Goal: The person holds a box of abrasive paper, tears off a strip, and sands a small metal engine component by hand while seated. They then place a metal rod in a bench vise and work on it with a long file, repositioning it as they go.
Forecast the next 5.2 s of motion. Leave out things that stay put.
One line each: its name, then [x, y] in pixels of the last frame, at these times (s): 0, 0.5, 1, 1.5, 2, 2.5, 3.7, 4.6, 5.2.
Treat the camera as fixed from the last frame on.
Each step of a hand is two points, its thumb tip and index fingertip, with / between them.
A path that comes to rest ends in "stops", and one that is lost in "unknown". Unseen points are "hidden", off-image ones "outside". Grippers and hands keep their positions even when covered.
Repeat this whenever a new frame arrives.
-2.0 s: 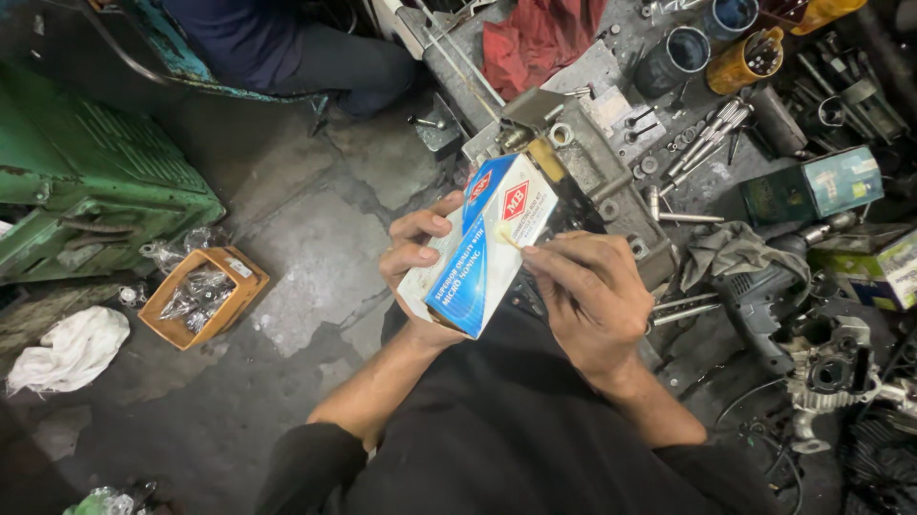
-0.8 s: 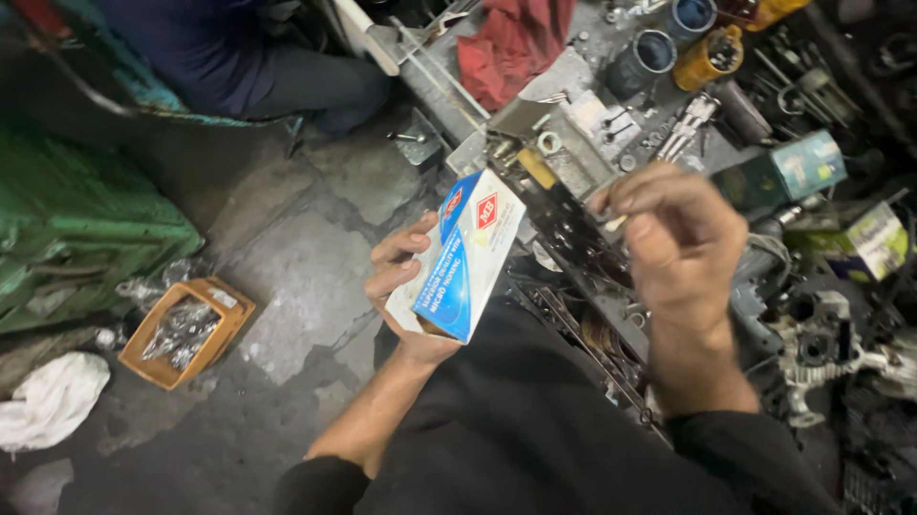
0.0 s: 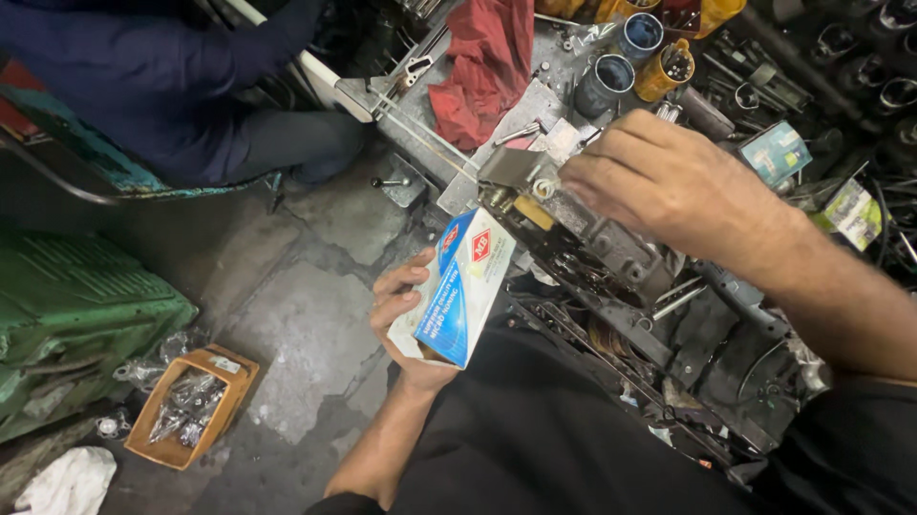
blue and white cardboard box: [456, 288] [441, 261] [435, 261] [406, 259] [377, 274] [372, 273] [389, 261] [379, 269] [379, 273]
left hand: [488, 321]/[417, 298] [475, 292]/[399, 268] [470, 291]/[393, 265] [443, 290]/[362, 264] [412, 309]/[329, 277] [409, 307]/[324, 274] [425, 294]/[342, 263] [415, 306]/[331, 274] [413, 309]/[328, 272]
right hand: [571, 196]/[570, 168] [567, 185]/[548, 155] [575, 186]/[550, 158] [565, 184]/[528, 158] [532, 190]/[487, 159] [529, 179]/[508, 164] [527, 178]/[517, 158] [524, 170]/[498, 160] [524, 167]/[498, 156]

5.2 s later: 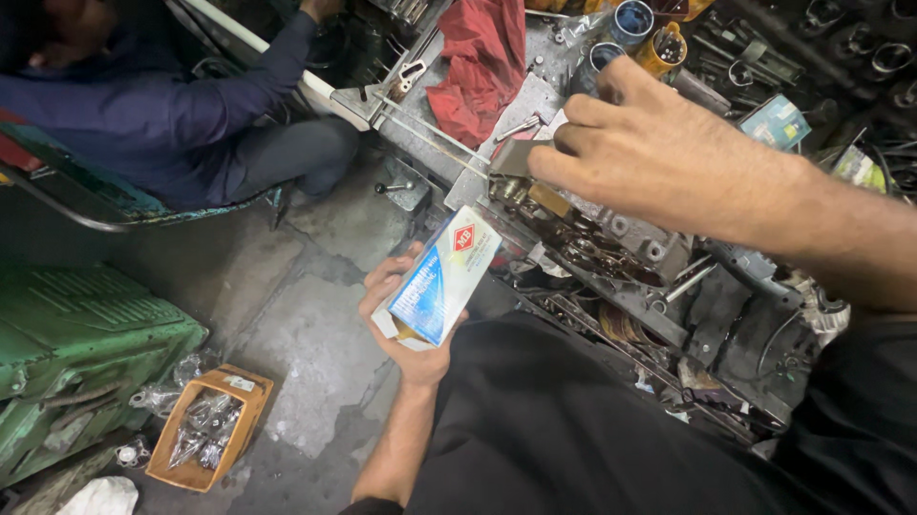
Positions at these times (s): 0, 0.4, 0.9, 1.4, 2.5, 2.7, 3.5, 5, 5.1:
blue and white cardboard box: [441, 278] [438, 278] [439, 277] [436, 274] [450, 280] [457, 278] [501, 290] [645, 290] [692, 286]
thin pale applicator stick: hidden hidden hidden hidden hidden hidden hidden [874, 232] [843, 275]
left hand: [475, 311]/[395, 280] [473, 308]/[393, 281] [471, 311]/[391, 280] [464, 312]/[388, 278] [476, 313]/[402, 278] [483, 314]/[412, 275] [527, 337]/[447, 285] [666, 340]/[585, 263] [710, 331]/[636, 263]
right hand: [585, 169]/[562, 160] [590, 173]/[559, 163] [595, 169]/[552, 162] [586, 167]/[554, 160] [604, 192]/[580, 184] [609, 188]/[597, 179] [663, 179]/[659, 158] [880, 219]/outside [857, 262]/outside

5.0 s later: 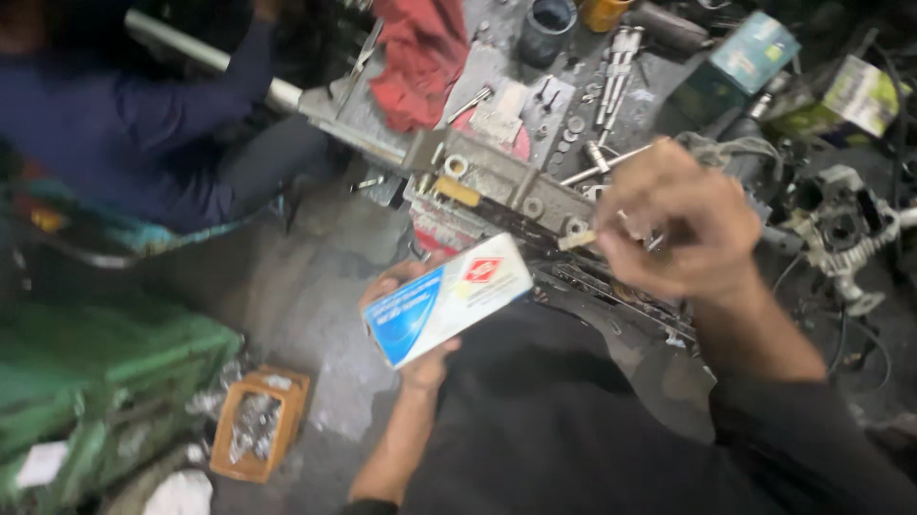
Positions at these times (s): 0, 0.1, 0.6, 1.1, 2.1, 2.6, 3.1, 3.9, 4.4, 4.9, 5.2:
blue and white cardboard box: [447, 300] [484, 293] [617, 318] [752, 295] [722, 279] [730, 356] [745, 422] [855, 382] [853, 382] [858, 385] [873, 385]
thin pale applicator stick: [579, 239] [586, 275] [780, 321] hidden hidden hidden hidden hidden hidden hidden hidden
left hand: [462, 345]/[392, 282] [510, 331]/[436, 276] [743, 366]/[678, 302] [822, 352]/[765, 294] [752, 483]/[738, 433] outside outside outside [885, 501]/[871, 479] outside outside
right hand: [592, 223]/[623, 217] [604, 259]/[644, 259] [815, 351]/[871, 312] [867, 335]/[916, 297] [732, 332]/[806, 333] [714, 439]/[759, 457] outside outside outside outside outside

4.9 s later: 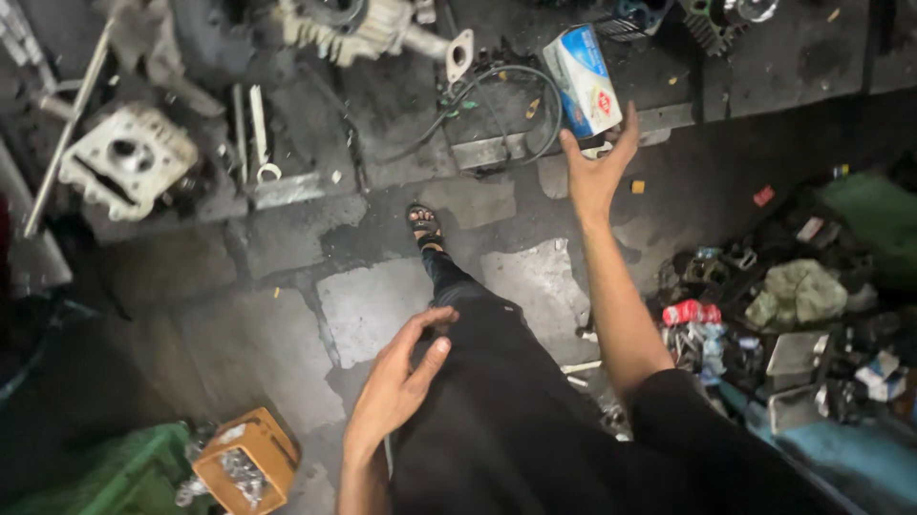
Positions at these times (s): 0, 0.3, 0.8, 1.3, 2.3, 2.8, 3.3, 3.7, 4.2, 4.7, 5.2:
blue and white cardboard box: [582, 83] [583, 75] [566, 51] [566, 51] [566, 51] [566, 51] [566, 51] [566, 51] [566, 51] [512, 62] [511, 131]
small threaded metal plug: hidden hidden hidden hidden hidden hidden hidden [98, 294] [273, 358] [372, 282] [482, 100]
left hand: [445, 343]/[447, 314] [432, 462]/[431, 425] outside outside [342, 496]/[332, 488] [245, 427]/[232, 414] [46, 305]/[45, 287] [119, 311]/[134, 282] [274, 366]/[267, 356] [359, 287]/[384, 283] [542, 149]/[500, 96]
right hand: [559, 125]/[641, 88] [557, 170]/[617, 134] [564, 240]/[647, 204] [456, 382]/[455, 369] outside outside outside [80, 308]/[62, 291] [320, 331]/[323, 304] [497, 128]/[558, 80] [614, 154]/[637, 67]

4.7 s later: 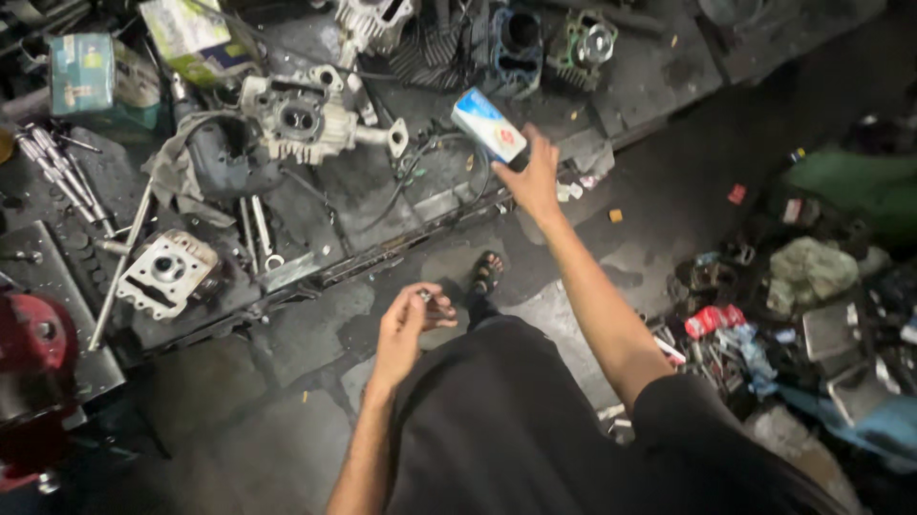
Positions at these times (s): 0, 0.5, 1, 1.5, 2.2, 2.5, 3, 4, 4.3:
blue and white cardboard box: [490, 127] [509, 167] [479, 127] [476, 124] [472, 143] [480, 149] [483, 145] [484, 135] [485, 132]
thin pale applicator stick: hidden hidden hidden [515, 80] [522, 90] [510, 96] [512, 103] [508, 114] [508, 120]
small threaded metal plug: [426, 296] [475, 133] [423, 81] [418, 81] [415, 99] [431, 98] [436, 101] stops
left hand: [416, 300]/[435, 296] [527, 156]/[487, 128] [485, 105]/[437, 76] [477, 101]/[431, 80] [443, 103]/[425, 88] [443, 102]/[445, 90] [444, 102]/[453, 92] [441, 105]/[456, 98] [443, 106]/[457, 101]
right hand: [492, 161]/[526, 116] [581, 149]/[576, 87] [534, 89]/[553, 41] [521, 93]/[525, 76] [531, 98]/[536, 87] [529, 101]/[527, 88] [526, 106]/[526, 93] [520, 123]/[516, 105] [524, 128]/[521, 112]

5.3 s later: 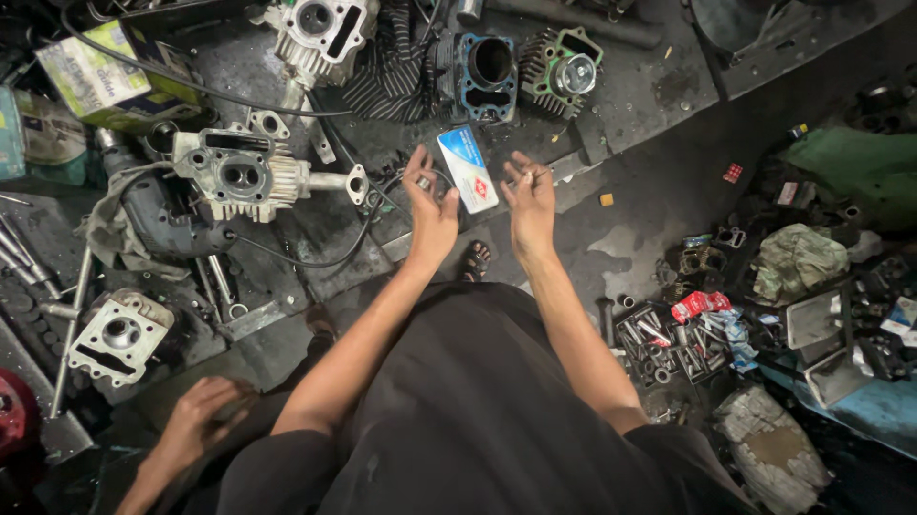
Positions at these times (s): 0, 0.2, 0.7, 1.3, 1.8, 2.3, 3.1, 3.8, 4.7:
thin pale applicator stick: [524, 173] [523, 175] [503, 170] [508, 194] [511, 191] [517, 195] [523, 213] [522, 199] [529, 190]
small threaded metal plug: [424, 183] [426, 190] [436, 216] [444, 206] [451, 196] [476, 202] [497, 209] [500, 206] [507, 197]
left hand: [455, 188]/[433, 166] [459, 196]/[435, 183] [436, 220]/[445, 194] [447, 213]/[456, 183] [442, 203]/[455, 186] [468, 213]/[479, 194] [497, 219]/[498, 192] [498, 219]/[500, 189] [509, 211]/[506, 181]
right hand: [527, 166]/[520, 165] [529, 169]/[524, 164] [522, 178]/[526, 167] [522, 196]/[521, 183] [525, 198]/[528, 187] [530, 203]/[533, 192] [540, 219]/[542, 205] [538, 205]/[542, 193] [544, 196]/[548, 187]

